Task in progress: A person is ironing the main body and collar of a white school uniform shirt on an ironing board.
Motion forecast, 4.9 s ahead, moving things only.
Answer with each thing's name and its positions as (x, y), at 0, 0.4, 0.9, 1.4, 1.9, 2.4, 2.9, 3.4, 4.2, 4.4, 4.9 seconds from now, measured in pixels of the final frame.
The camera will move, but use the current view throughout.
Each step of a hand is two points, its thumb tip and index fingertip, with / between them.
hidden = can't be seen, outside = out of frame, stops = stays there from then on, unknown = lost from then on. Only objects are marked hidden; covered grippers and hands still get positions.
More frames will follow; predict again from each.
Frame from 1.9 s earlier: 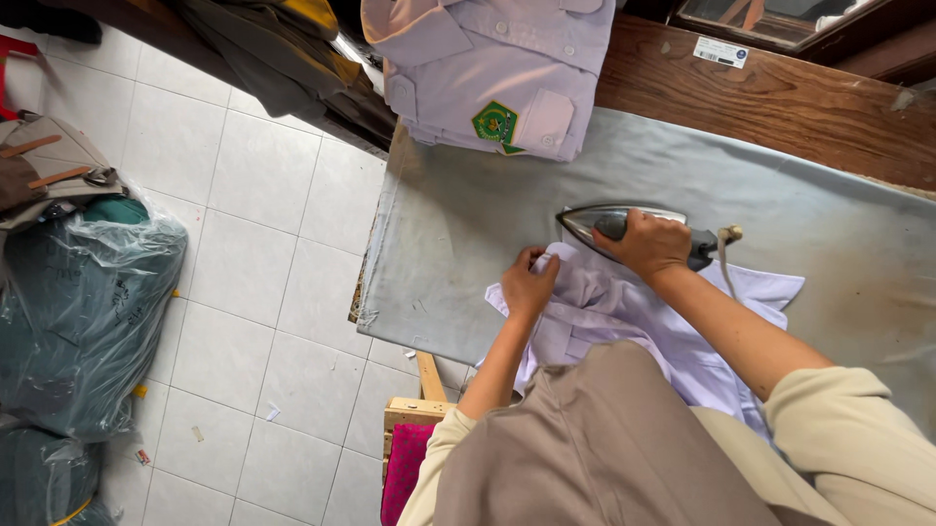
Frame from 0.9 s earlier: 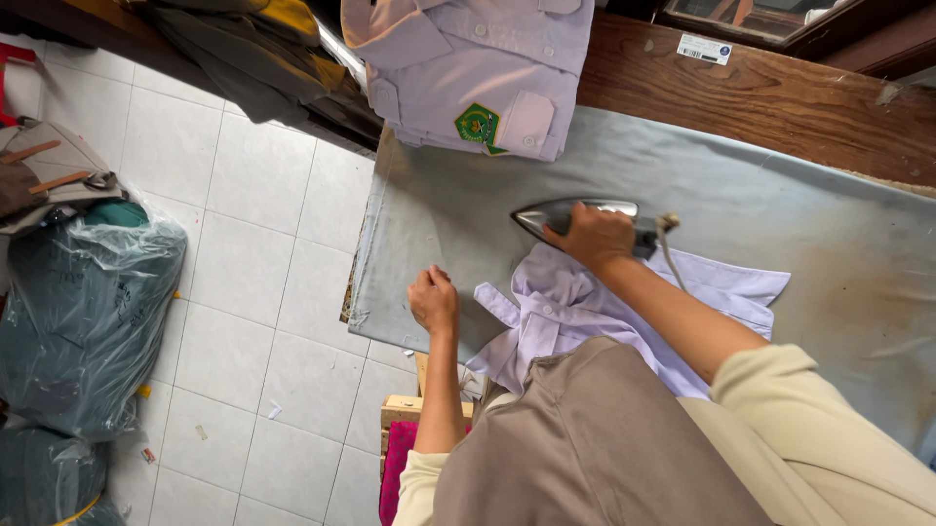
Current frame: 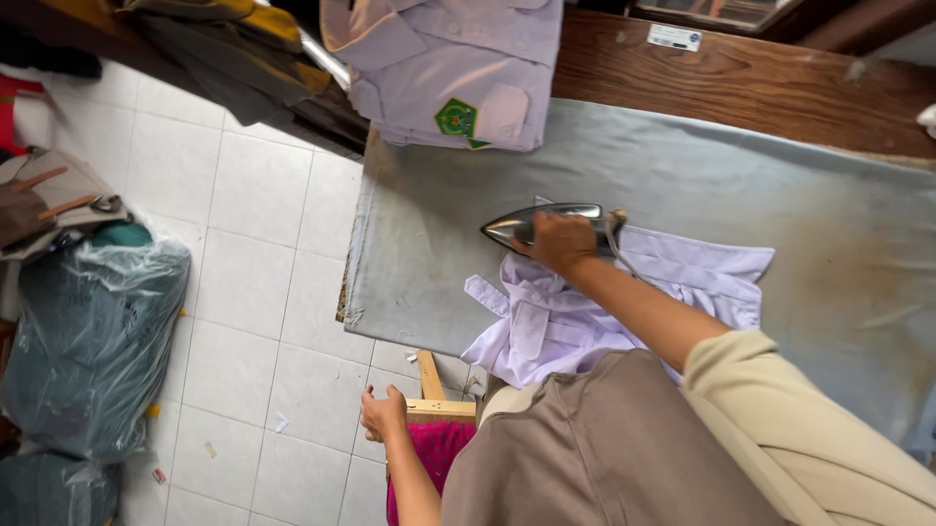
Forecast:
dark gray electric iron: (550, 231) (630, 225) (602, 215) (671, 235) (702, 241) (744, 245) (739, 242) (648, 246) (767, 245) (844, 243) (848, 249)
white school uniform shirt: (614, 307) (614, 307) (614, 307) (618, 303) (622, 302) (625, 312) (621, 310) (607, 313) (624, 320) stops
left hand: (389, 398)/(372, 396) (370, 384)/(371, 380) (408, 319)/(405, 304) (545, 254)/(532, 234) (550, 241)/(534, 238) (547, 235)/(540, 238) (537, 235)/(539, 237) (535, 238)/(535, 236) (551, 254)/(551, 229) (555, 258)/(561, 239) (553, 256)/(555, 243)
right hand: (517, 246)/(549, 239) (594, 239)/(634, 235) (564, 234)/(607, 220) (631, 251)/(681, 243) (662, 251)/(712, 247) (706, 251)/(756, 249) (693, 259)/(744, 254) (606, 268)/(647, 258) (731, 245)/(780, 250) (803, 230)/(869, 225) (741, 296)/(763, 276)

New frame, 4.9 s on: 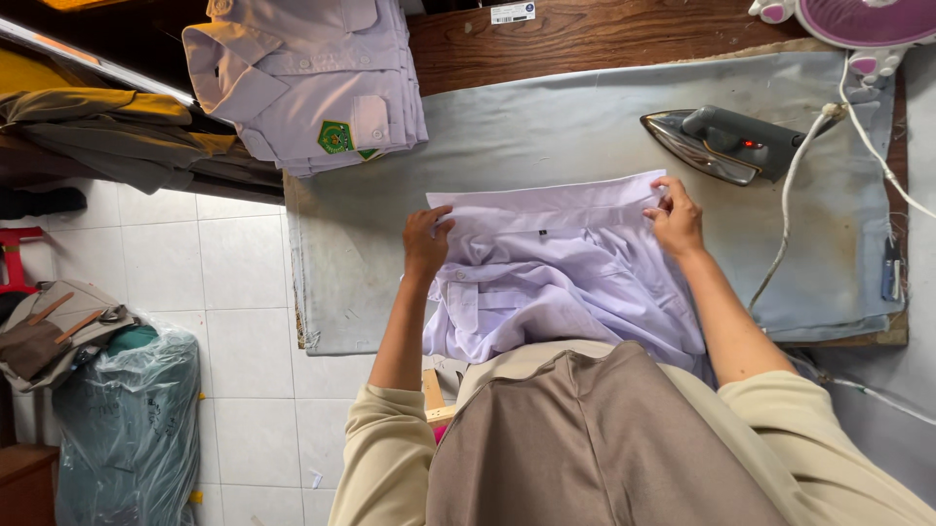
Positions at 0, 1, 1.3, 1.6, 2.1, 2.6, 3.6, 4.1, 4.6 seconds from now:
dark gray electric iron: (725, 145) (725, 145) (725, 145) (725, 145) (725, 145) (725, 145) (715, 146) (624, 212) (552, 209)
white school uniform shirt: (556, 278) (558, 273) (550, 280) (550, 275) (551, 276) (546, 276) (548, 278) (536, 273) (527, 267)
left hand: (457, 228)/(455, 216) (564, 254)/(564, 220) (562, 259)/(564, 218) (555, 258)/(561, 223) (552, 265)/(559, 230) (504, 264)/(467, 229) (443, 236)/(434, 229) (439, 226)/(435, 226) (437, 226)/(432, 226)
right hand: (645, 217)/(654, 192) (580, 243)/(582, 209) (604, 209)/(606, 189) (713, 103)/(738, 104) (597, 253)/(591, 220) (601, 261)/(600, 221) (671, 143)/(712, 145) (587, 224)/(625, 211) (515, 232)/(549, 215)

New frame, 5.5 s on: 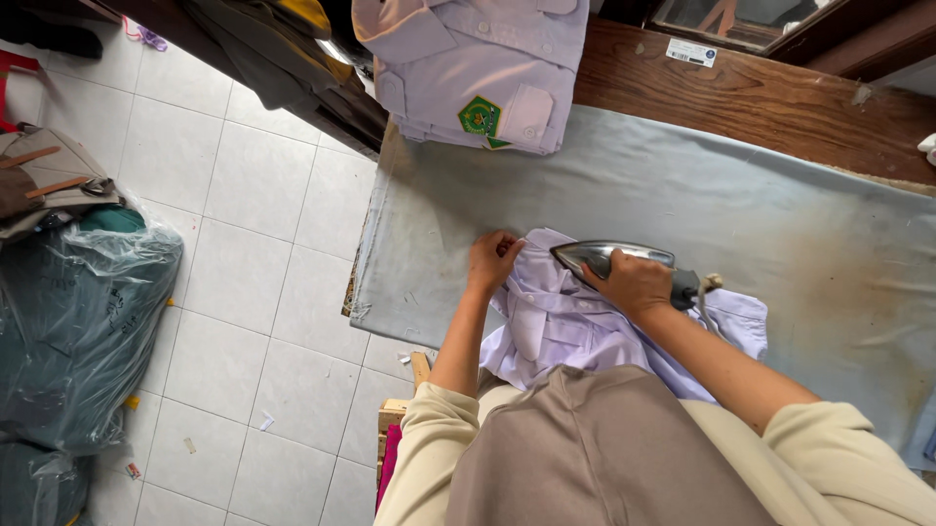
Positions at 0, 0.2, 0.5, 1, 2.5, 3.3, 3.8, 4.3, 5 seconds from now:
dark gray electric iron: (623, 272) (606, 259) (591, 253) (599, 253) (763, 279) (914, 315) stops
white school uniform shirt: (607, 324) (609, 326) (613, 328) (620, 333) (652, 338) (651, 362) outside (651, 283) (634, 317)
left hand: (528, 248)/(519, 250) (520, 248)/(520, 245) (515, 248)/(506, 236) (514, 246)/(505, 237) (553, 262)/(545, 230) (590, 344)/(606, 329) outside (425, 238)/(436, 216) (438, 226)/(441, 225)
right hand: (581, 277)/(619, 276) (566, 262)/(602, 264) (554, 262)/(590, 260) (565, 260)/(601, 260) (728, 281)/(767, 286) (726, 355)/(761, 310) unknown

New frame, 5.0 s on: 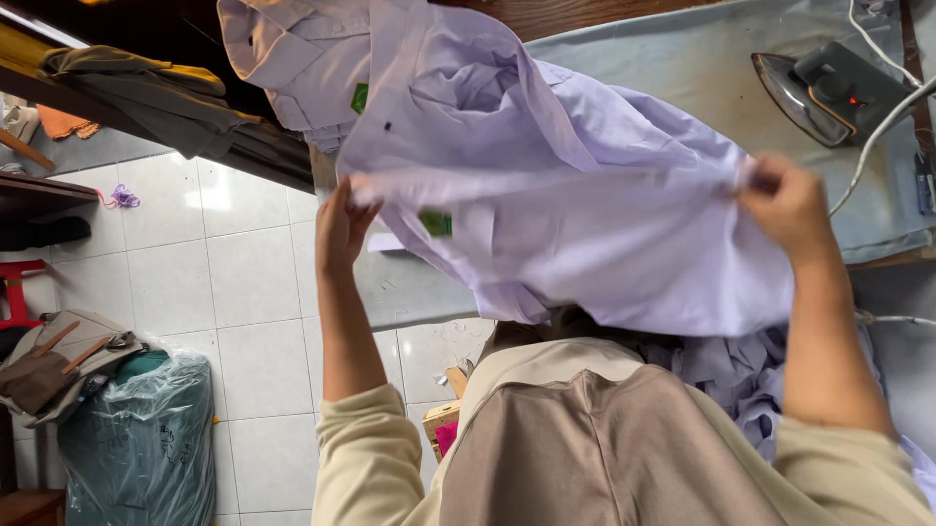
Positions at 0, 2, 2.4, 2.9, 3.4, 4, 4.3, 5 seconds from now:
white school uniform shirt: (563, 197) (558, 122) (526, 145) (535, 176) (534, 165) (536, 136) (547, 143) (559, 153)
left hand: (355, 192)/(362, 194) (341, 135)/(338, 129) (554, 261)/(525, 228) (538, 337)/(533, 332) (631, 227)/(625, 218) (660, 228)/(661, 226) (526, 161)/(502, 127) (399, 188)/(353, 179)
right hand: (713, 217)/(733, 196) outside (672, 203)/(667, 173) (741, 237)/(729, 230) (703, 146)/(708, 144) outside (585, 106)/(584, 79) (781, 284)/(778, 285)

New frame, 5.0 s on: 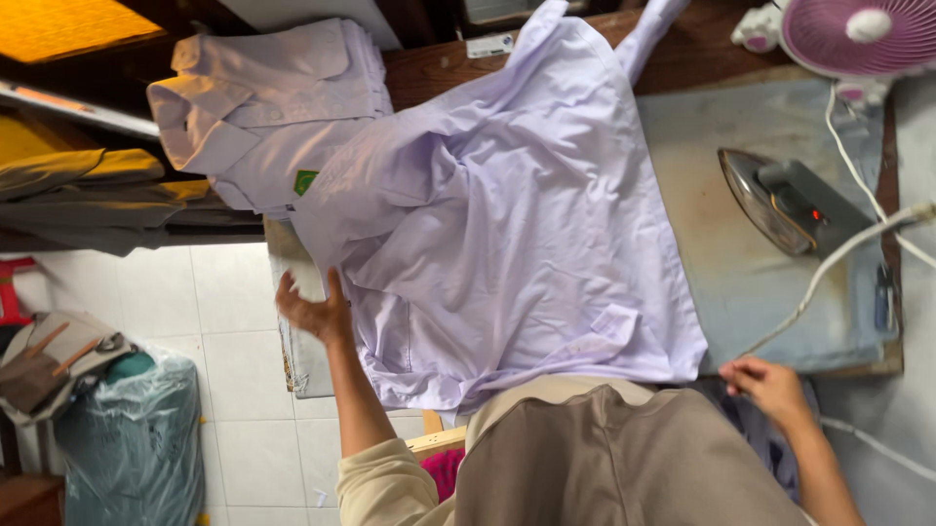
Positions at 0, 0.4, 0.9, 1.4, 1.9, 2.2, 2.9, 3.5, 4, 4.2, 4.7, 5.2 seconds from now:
white school uniform shirt: (505, 241) (503, 254) (523, 277) (537, 275) (547, 264) (563, 260) (562, 235) (538, 239) (528, 252) (528, 237) (553, 238) (549, 251)
left hand: (338, 279)/(288, 277) (368, 323)/(360, 323) (344, 379)/(351, 371) (393, 281)/(383, 274) (383, 238)/(386, 240) (472, 254)/(481, 249) (485, 221)/(495, 220) (413, 164)/(413, 186) (394, 168)/(329, 114) (345, 152)/(355, 136) (458, 192)/(439, 157) (397, 312)/(396, 318)
right hand: (725, 377)/(724, 376) (695, 311)/(713, 316) (714, 400)/(738, 395) (628, 122)/(687, 90) (640, 126)/(647, 126) (621, 88)/(671, 90) outside outside (575, 108)/(591, 95) (674, 44)/(679, 46) (716, 91)/(718, 98) (714, 296)/(731, 306)

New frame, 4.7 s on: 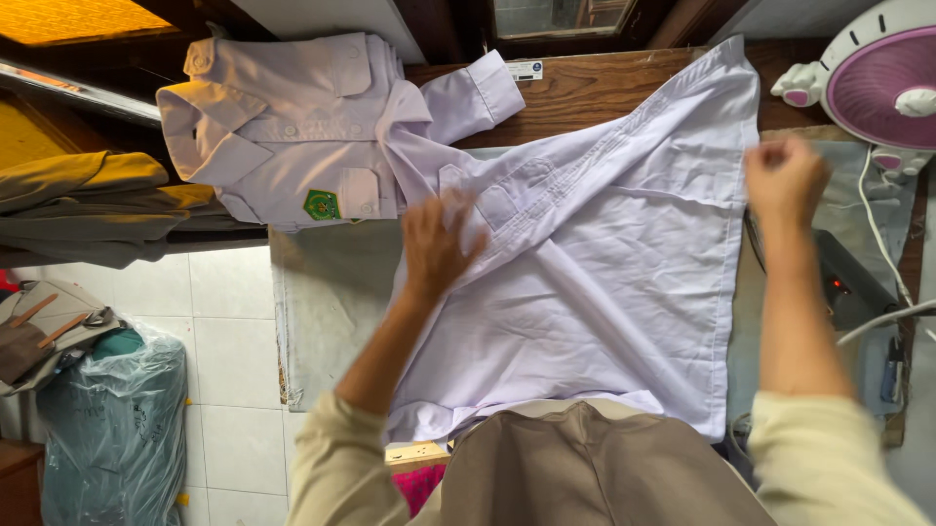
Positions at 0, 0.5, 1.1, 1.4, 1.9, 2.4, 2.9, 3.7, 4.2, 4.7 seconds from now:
dark gray electric iron: (834, 281) (834, 281) (834, 281) (834, 281) (834, 281) (834, 281) (834, 281) (834, 281) (834, 281) (807, 274)
white school uniform shirt: (570, 278) (565, 290) (562, 338) (551, 334) (552, 311) (543, 317) (554, 306) (538, 311) (543, 327) (535, 315)
left hand: (484, 234)/(469, 199) (402, 335)/(401, 339) (400, 346)/(372, 306) (372, 306)/(362, 292) (375, 313)/(364, 297) (400, 293)/(363, 277) (378, 246)/(354, 238) (432, 399)/(435, 399) (494, 355)/(489, 285) (505, 346)/(509, 300)
right hand: (762, 157)/(763, 163) (726, 356)/(742, 368) (739, 340)/(759, 332) (684, 258)/(681, 204) (691, 176)/(724, 136) (697, 272)/(732, 260) (728, 345)/(751, 359) (722, 419)/(737, 420) (632, 314)/(645, 268) (751, 254)/(776, 246)

